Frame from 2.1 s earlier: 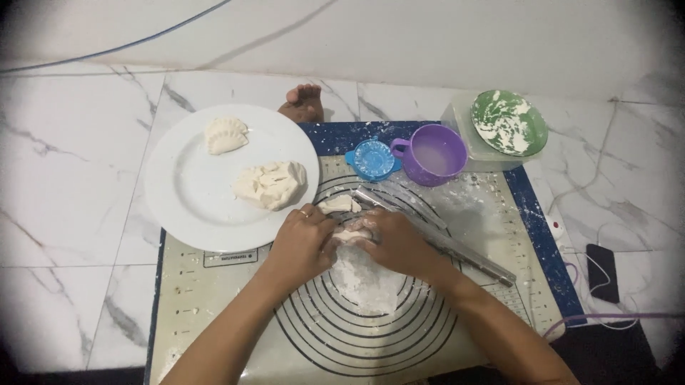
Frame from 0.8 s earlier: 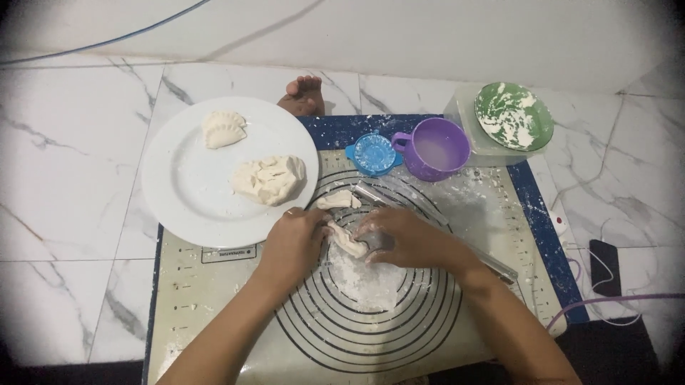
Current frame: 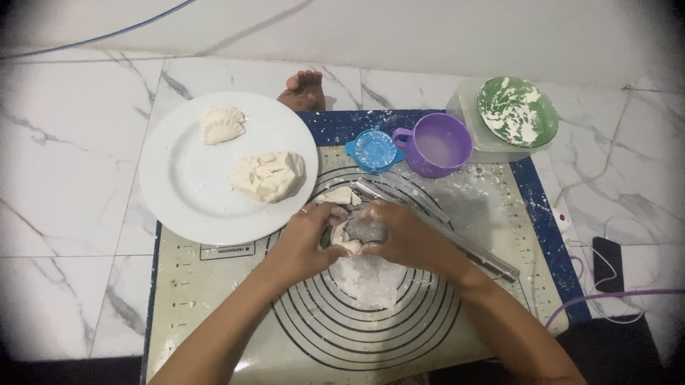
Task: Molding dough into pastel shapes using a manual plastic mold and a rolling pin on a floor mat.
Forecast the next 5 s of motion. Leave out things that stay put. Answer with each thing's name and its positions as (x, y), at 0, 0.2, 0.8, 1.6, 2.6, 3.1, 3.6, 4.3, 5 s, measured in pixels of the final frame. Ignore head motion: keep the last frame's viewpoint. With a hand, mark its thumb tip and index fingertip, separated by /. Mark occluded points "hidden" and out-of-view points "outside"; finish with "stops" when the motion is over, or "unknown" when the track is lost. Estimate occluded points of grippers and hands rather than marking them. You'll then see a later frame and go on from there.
small piece of white dough: (342, 237) (345, 240) (341, 239) (351, 230) stops
left hand: (346, 255)/(339, 213) (348, 257)/(338, 212) (336, 255)/(326, 224) (345, 242)/(336, 219) (338, 233)/(338, 230) (335, 230)/(336, 226) (342, 247)/(338, 210) (344, 239)/(343, 212) (340, 233)/(337, 229)
right hand: (360, 253)/(360, 225) (351, 262)/(347, 215) (354, 263)/(344, 223) (356, 252)/(350, 213) (351, 227)/(359, 227) (346, 226)/(364, 232) (355, 242)/(355, 208) (352, 238)/(352, 214) (354, 229)/(360, 225)

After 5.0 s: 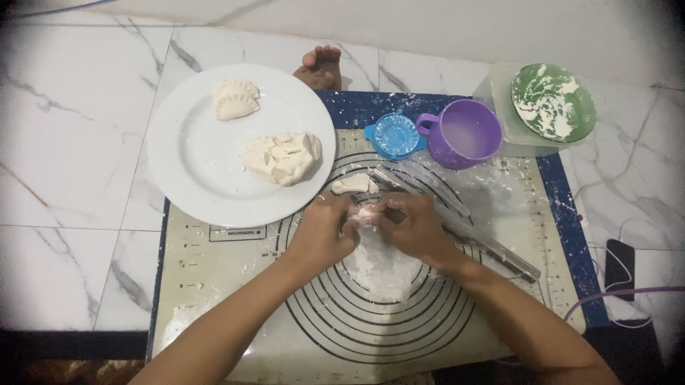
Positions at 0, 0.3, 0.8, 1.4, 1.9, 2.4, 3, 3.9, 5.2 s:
left hand: (354, 222)/(351, 218) (357, 220)/(352, 209) (362, 235)/(356, 198) (358, 230)/(351, 207) (365, 221)/(348, 210) (366, 235)/(355, 201) (357, 233)/(353, 211) (359, 223)/(350, 200) (349, 232)/(353, 220)
right hand: (368, 219)/(374, 216) (372, 224)/(371, 201) (369, 223)/(375, 204) (366, 219)/(374, 222) (366, 234)/(368, 213) (370, 232)/(373, 197) (369, 229)/(372, 215) (371, 231)/(368, 202) (369, 229)/(386, 235)

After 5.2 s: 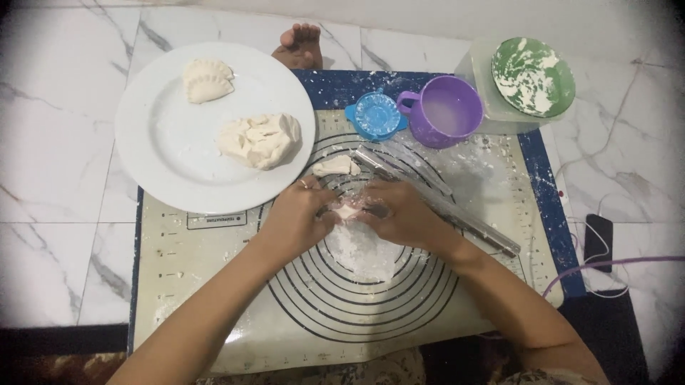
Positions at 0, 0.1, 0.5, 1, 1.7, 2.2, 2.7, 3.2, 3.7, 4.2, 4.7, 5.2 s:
small piece of white dough: (346, 212) (347, 211) (348, 210) (355, 196) (345, 197) (346, 200) (343, 192) (349, 199) stops
left hand: (332, 218)/(336, 206) (331, 218)/(335, 210) (336, 216)/(334, 204) (347, 225)/(344, 186) (342, 212)/(338, 186) (342, 206)/(339, 189) (341, 204)/(330, 177) (335, 223)/(335, 189) (337, 217)/(336, 192) (335, 208)/(339, 197) (336, 203)/(335, 193) (344, 214)/(342, 185)
right hand: (351, 214)/(368, 220) (350, 214)/(371, 220) (356, 218)/(368, 213) (361, 208)/(355, 185) (349, 206)/(353, 194) (353, 196)/(358, 203) (347, 215)/(343, 188) (352, 217)/(350, 186) (353, 210)/(356, 199) (351, 203)/(360, 210) (354, 204)/(361, 200) (355, 207)/(357, 186)

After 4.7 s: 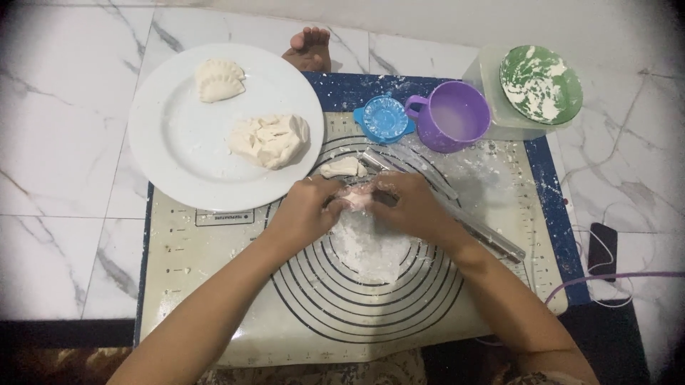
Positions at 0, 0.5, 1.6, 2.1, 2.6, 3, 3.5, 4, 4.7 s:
left hand: (345, 202)/(345, 192) (352, 213)/(352, 184) (348, 203)/(345, 192) (352, 214)/(349, 197) (353, 211)/(349, 198) (355, 204)/(347, 180) (345, 208)/(345, 191) (338, 203)/(346, 202) (346, 199)/(342, 182)
right hand: (363, 203)/(370, 199) (364, 206)/(367, 186) (365, 208)/(368, 196) (368, 211)/(373, 199) (367, 205)/(371, 203) (361, 209)/(365, 182) (361, 206)/(364, 192) (359, 204)/(365, 203) (360, 207)/(364, 194)

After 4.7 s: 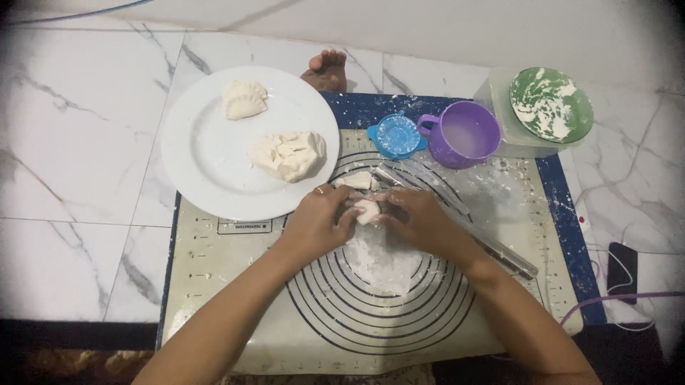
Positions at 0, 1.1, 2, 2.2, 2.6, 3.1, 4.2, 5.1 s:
left hand: (358, 213)/(354, 196) (364, 229)/(358, 206) (358, 231)/(362, 210) (359, 231)/(361, 209) (359, 228)/(357, 204) (361, 234)/(360, 210) (359, 225)/(359, 199) (360, 228)/(355, 212)

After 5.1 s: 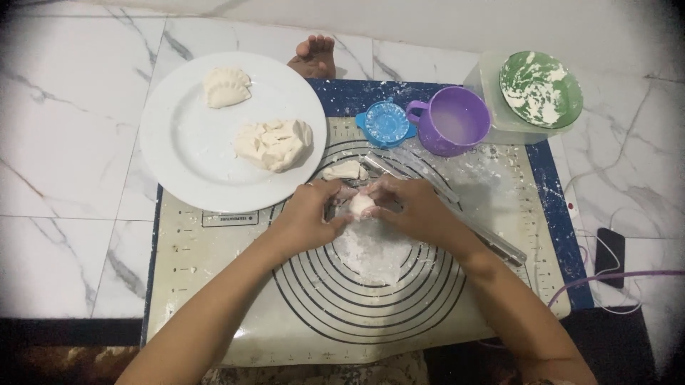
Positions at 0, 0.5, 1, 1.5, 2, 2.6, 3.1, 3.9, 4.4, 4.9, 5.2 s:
left hand: (351, 219)/(345, 203) (353, 222)/(351, 196) (354, 225)/(352, 201) (356, 225)/(354, 198) (352, 215)/(352, 191) (354, 218)/(349, 202) (352, 216)/(350, 202) (349, 206)/(346, 207) (344, 208)/(347, 211) (306, 182)/(302, 172) (278, 170)/(269, 158)
right hand: (365, 215)/(372, 199) (374, 211)/(378, 207) (366, 214)/(367, 209) (360, 207)/(369, 211) (371, 211)/(373, 197) (365, 212)/(373, 207) (368, 214)/(372, 194) (367, 214)/(373, 205) (364, 208)/(375, 209) (352, 184)/(376, 123) (305, 152)/(337, 98)

